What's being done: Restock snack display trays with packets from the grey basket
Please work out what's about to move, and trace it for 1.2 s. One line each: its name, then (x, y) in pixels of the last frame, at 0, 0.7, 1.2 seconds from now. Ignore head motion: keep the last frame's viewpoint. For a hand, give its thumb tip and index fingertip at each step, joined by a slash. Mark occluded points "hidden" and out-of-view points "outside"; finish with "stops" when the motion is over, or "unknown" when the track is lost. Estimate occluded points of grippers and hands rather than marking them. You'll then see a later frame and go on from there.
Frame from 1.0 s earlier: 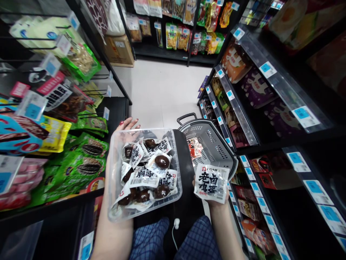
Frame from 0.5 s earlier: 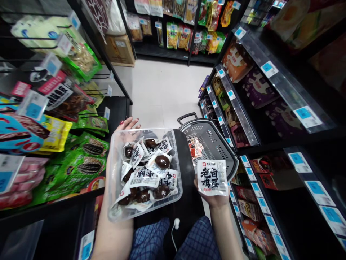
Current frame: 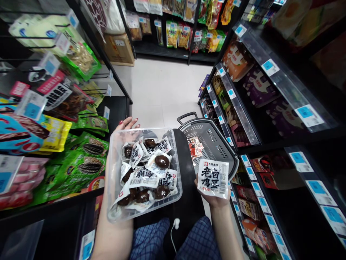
white braised egg packet: (213, 178) (212, 176) (203, 164)
right hand: (222, 172)/(211, 167) (220, 172)/(210, 166) (200, 168)/(207, 158)

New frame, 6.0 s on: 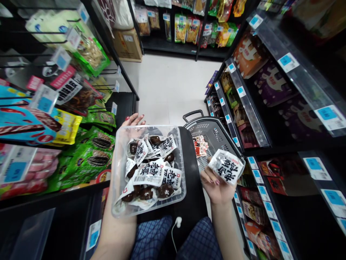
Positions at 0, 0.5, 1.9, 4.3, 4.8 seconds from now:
clear plastic tray of egg packets: (150, 170) (150, 170) (163, 166) (154, 165) (158, 164)
white braised egg packet: (225, 166) (220, 154) hidden hidden hidden
white braised egg packet: hidden hidden hidden (204, 163) (194, 159)
right hand: (230, 164)/(221, 164) (222, 154)/(220, 155) (140, 156)/(134, 145) (211, 160)/(196, 160) (198, 158)/(189, 158)

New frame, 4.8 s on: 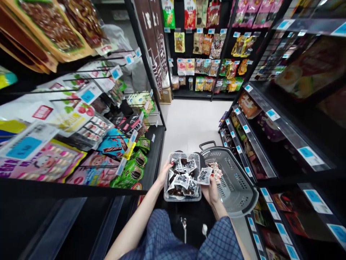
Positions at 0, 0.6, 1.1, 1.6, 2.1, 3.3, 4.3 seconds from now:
clear plastic tray of egg packets: (183, 177) (185, 173) (186, 174) (187, 174) (189, 171) (187, 174) (187, 174)
white braised egg packet: (204, 176) (208, 175) (218, 169) (218, 168) hidden hidden hidden
white braised egg packet: hidden hidden hidden hidden (197, 161) (224, 180) hidden
left hand: (173, 164)/(174, 157) (183, 166)/(188, 163) (186, 162)/(185, 160) (183, 163)/(180, 166) (183, 158)/(180, 162) (179, 168)/(179, 166) (179, 165)/(178, 163)
right hand: (206, 175)/(201, 175) (211, 173)/(205, 173) (215, 170)/(215, 176) (214, 167)/(213, 171) (202, 167)/(201, 161) (233, 176)/(214, 166) unknown

